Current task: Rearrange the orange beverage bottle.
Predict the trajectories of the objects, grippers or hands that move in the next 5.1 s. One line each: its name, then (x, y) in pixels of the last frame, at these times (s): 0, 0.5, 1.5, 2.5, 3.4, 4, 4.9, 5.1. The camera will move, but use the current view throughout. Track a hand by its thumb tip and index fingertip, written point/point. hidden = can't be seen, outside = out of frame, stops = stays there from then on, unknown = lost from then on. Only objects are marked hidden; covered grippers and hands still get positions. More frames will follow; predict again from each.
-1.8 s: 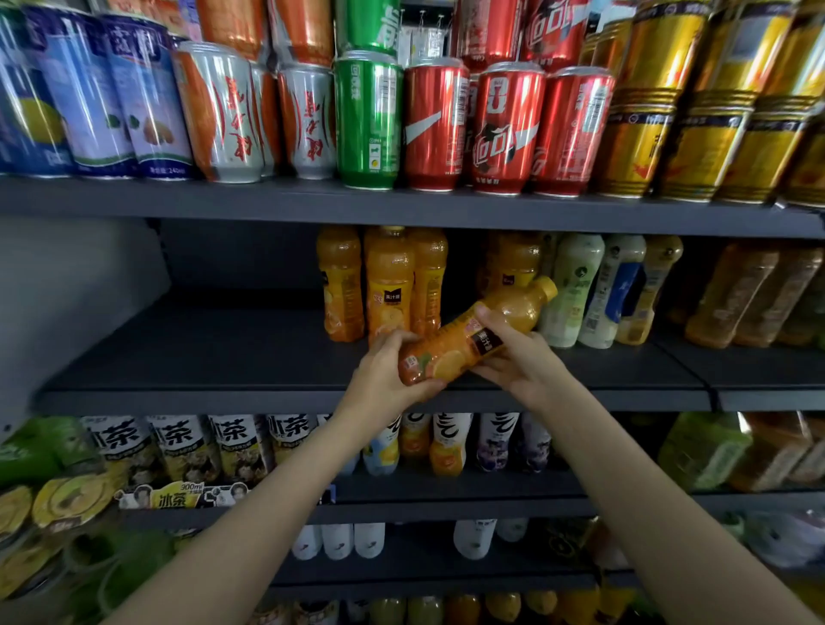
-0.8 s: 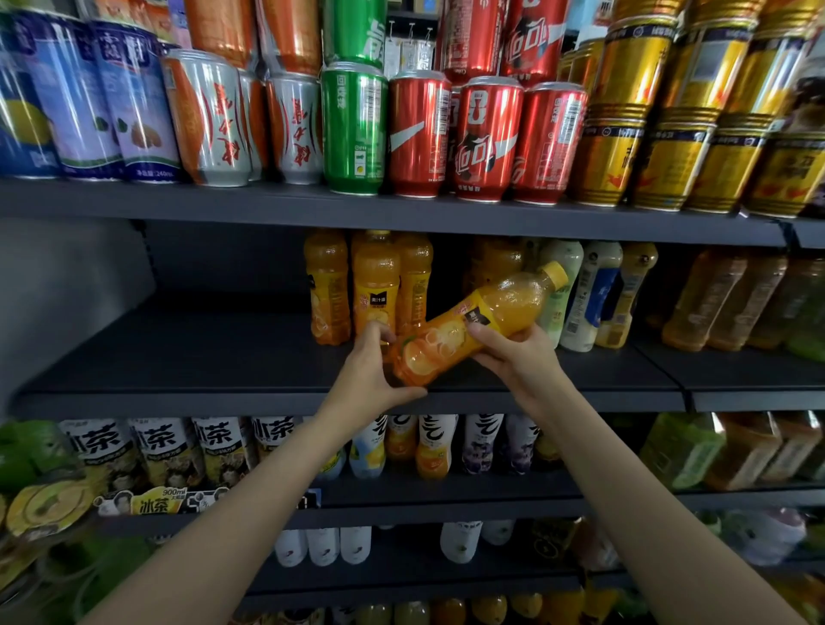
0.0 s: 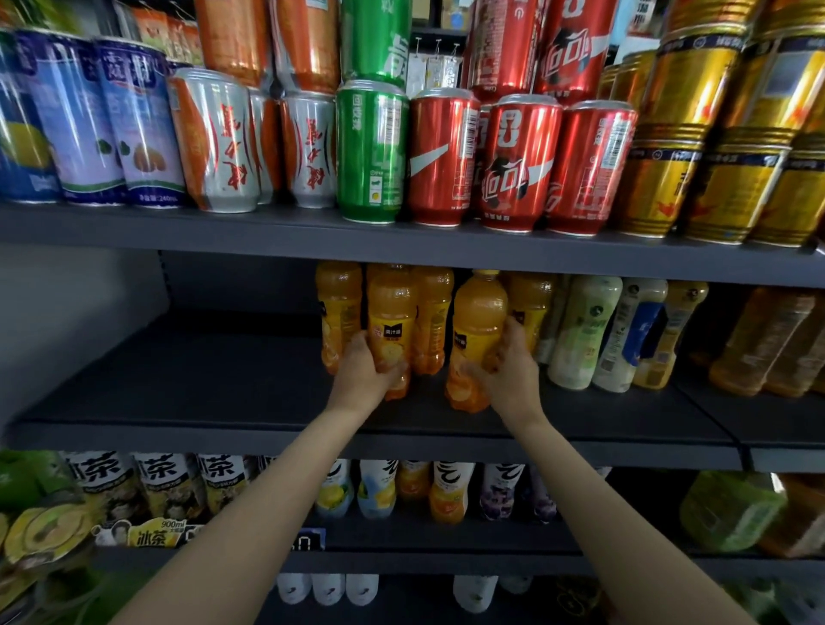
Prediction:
orange juice bottle: (476, 340) (473, 316) hidden hidden hidden hidden hidden hidden
orange juice bottle: (392, 329) (393, 329) (488, 320) (464, 304) stops
orange juice bottle: (432, 318) (432, 318) (432, 318) (429, 317) (350, 373) (371, 371) (382, 365) (390, 364)
left hand: (407, 361)/(376, 331) (401, 362)/(375, 339) (486, 349)/(464, 329) (380, 368)/(370, 337) (294, 406)/(317, 399) (335, 425)/(318, 352) (329, 410)/(327, 348) (352, 416)/(354, 355)
right hand: (457, 359)/(493, 320) (471, 345)/(486, 326) (514, 373)/(540, 339) (407, 356)/(439, 337) (346, 368)/(377, 357) (361, 353)/(381, 348) (398, 355)/(415, 348) (370, 378)/(404, 340)

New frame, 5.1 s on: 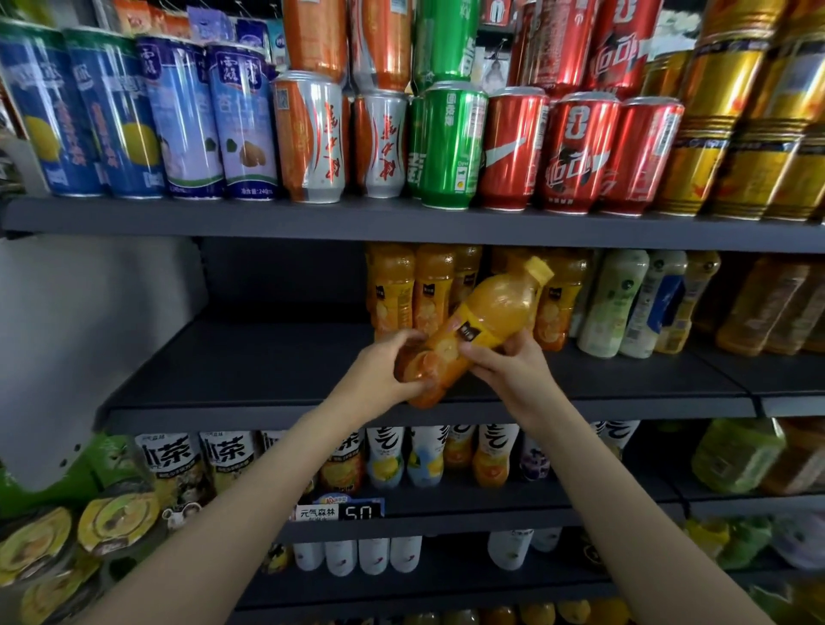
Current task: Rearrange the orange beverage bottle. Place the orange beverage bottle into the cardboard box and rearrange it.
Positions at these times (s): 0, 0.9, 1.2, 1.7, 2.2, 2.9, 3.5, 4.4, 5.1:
orange juice bottle: (474, 332) (384, 312) (383, 310) (383, 308) (382, 298) (382, 298) hidden hidden hidden
orange juice bottle: (465, 273) (465, 286) (463, 283) (484, 307) (457, 338) (314, 458) outside outside outside
left hand: (437, 382)/(430, 329) (405, 338)/(369, 309) (404, 340)/(368, 309) (398, 334)/(359, 311) (463, 336)/(429, 290) (334, 430)/(324, 386) outside outside outside
right hand: (458, 346)/(476, 313) (458, 309)/(484, 292) (452, 309)/(467, 291) (464, 345)/(494, 329) (454, 395)/(469, 330) (341, 412)/(329, 363) outside outside outside

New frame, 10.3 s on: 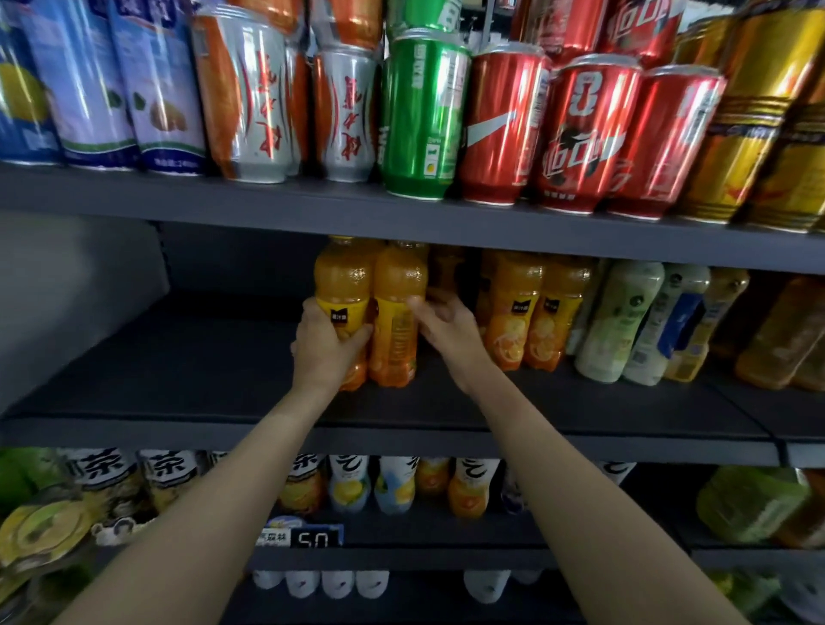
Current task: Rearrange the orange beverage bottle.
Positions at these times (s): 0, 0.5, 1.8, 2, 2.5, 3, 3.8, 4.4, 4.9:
orange juice bottle: (398, 313) (381, 314) (381, 314) (381, 314) (381, 314) (381, 314) (381, 314) (381, 314) (403, 300)
orange juice bottle: (446, 271) (448, 270) (474, 368) (480, 354) (460, 356) (456, 367) (462, 356) (487, 337) (466, 319)
left hand: (372, 325)/(332, 302) (373, 328)/(328, 305) (433, 410)/(412, 346) (419, 383)/(420, 367) (407, 399)/(396, 334) (422, 426)/(418, 365) (426, 387)/(411, 347) (402, 355)/(379, 308) (411, 349)/(385, 319)
right hand: (407, 306)/(426, 292) (446, 297)/(459, 292) (479, 338)/(493, 347) (477, 339)/(489, 335) (472, 330)/(476, 339) (445, 394)/(458, 347) (484, 328)/(489, 330) (452, 363)/(502, 331) (440, 354)/(494, 301)

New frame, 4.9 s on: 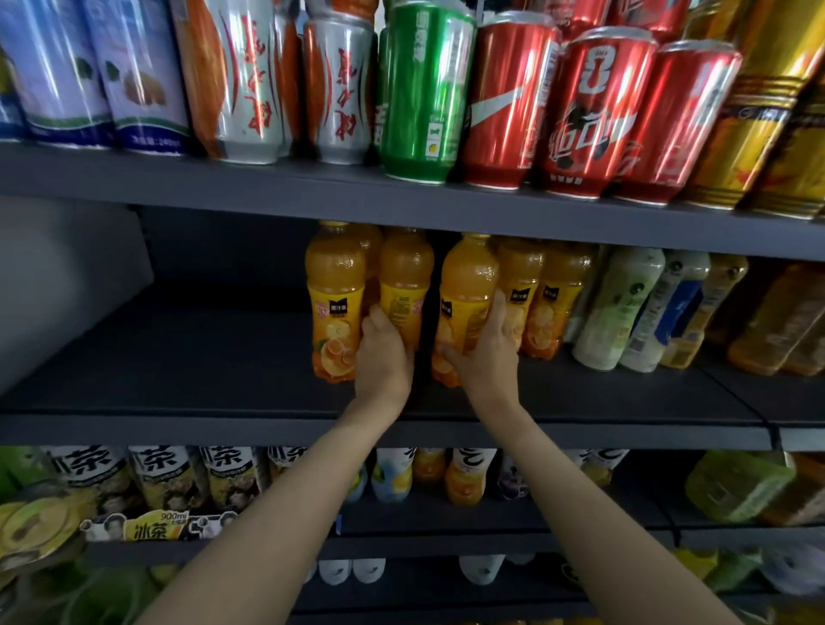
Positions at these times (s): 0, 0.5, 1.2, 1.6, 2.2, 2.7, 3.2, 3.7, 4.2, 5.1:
orange juice bottle: (370, 258) (370, 258) (370, 258) (370, 258) (370, 258) (376, 271) (357, 284) (346, 285) stops
orange juice bottle: (335, 303) (335, 303) (341, 296) (360, 302) (477, 295) (462, 273) stops
orange juice bottle: (405, 289) (409, 293) (457, 287) (455, 284) (440, 278) stops
orange juice bottle: hidden hidden (402, 277) (402, 277) (402, 277) (402, 277) (398, 275) (435, 311) (430, 357) (427, 353)
orange juice bottle: (465, 307) (451, 274) hidden hidden hidden hidden hidden hidden hidden hidden
left hand: (408, 339)/(382, 307) (405, 341)/(375, 300) (341, 321)/(305, 284) (369, 339)/(335, 306) (476, 328)/(441, 295) (382, 313)/(362, 279) (368, 317)/(340, 305) (390, 360)/(372, 317) (385, 401)/(376, 325) (384, 423)/(371, 366)
right hand: (439, 343)/(494, 288) (439, 307)/(458, 287) (435, 327)/(467, 314) (437, 319)/(469, 300) (514, 365)/(514, 316) (439, 325)/(442, 294) (382, 297)/(406, 285) (403, 359)/(443, 307) (422, 332)/(435, 336) (411, 361)/(435, 332)

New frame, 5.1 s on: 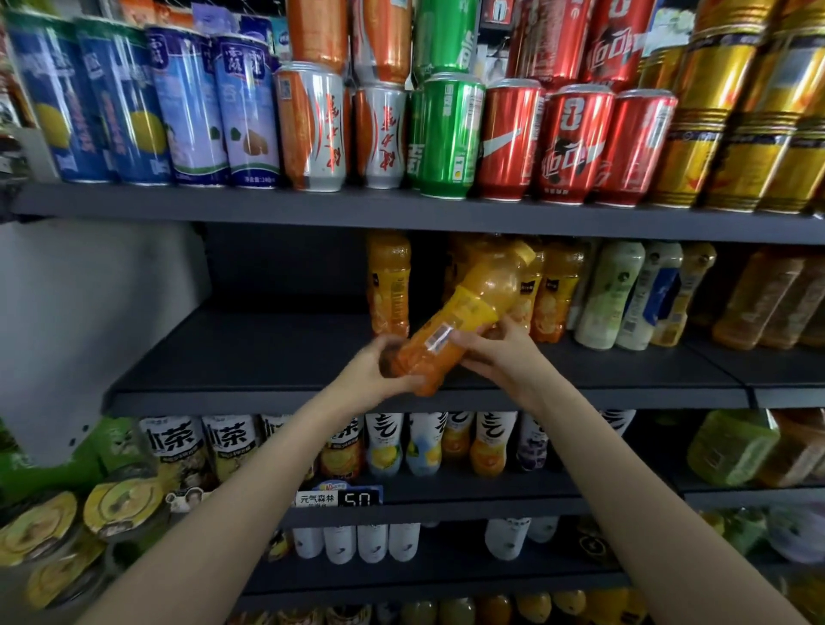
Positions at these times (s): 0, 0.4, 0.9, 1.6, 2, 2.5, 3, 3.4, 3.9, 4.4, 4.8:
orange juice bottle: (388, 283) (388, 283) (388, 284) (378, 291) (354, 292) stops
orange juice bottle: (462, 318) (446, 315) (443, 295) (434, 282) (426, 271) stops
orange juice bottle: hidden hidden hidden hidden (385, 276) (386, 272) (400, 293) (427, 317) (471, 320) (489, 323) (492, 335)
left hand: (428, 380)/(413, 341) (410, 373)/(390, 340) (397, 323)/(374, 306) (392, 311)/(370, 297) (365, 319)/(345, 299) (363, 320)/(338, 298) (358, 313)/(320, 288) (415, 339)/(413, 346) (424, 338)/(429, 348) (438, 343)/(446, 357) (440, 352)/(424, 338)
right hand: (447, 332)/(461, 314) (421, 338)/(446, 315) (429, 307)/(460, 288) (435, 315)/(446, 302) (416, 302)/(435, 286) (372, 298)/(394, 279) (389, 328)/(409, 293) (423, 330)/(427, 319) (462, 310)/(462, 311) (474, 319)/(475, 315) (472, 332)/(477, 326)

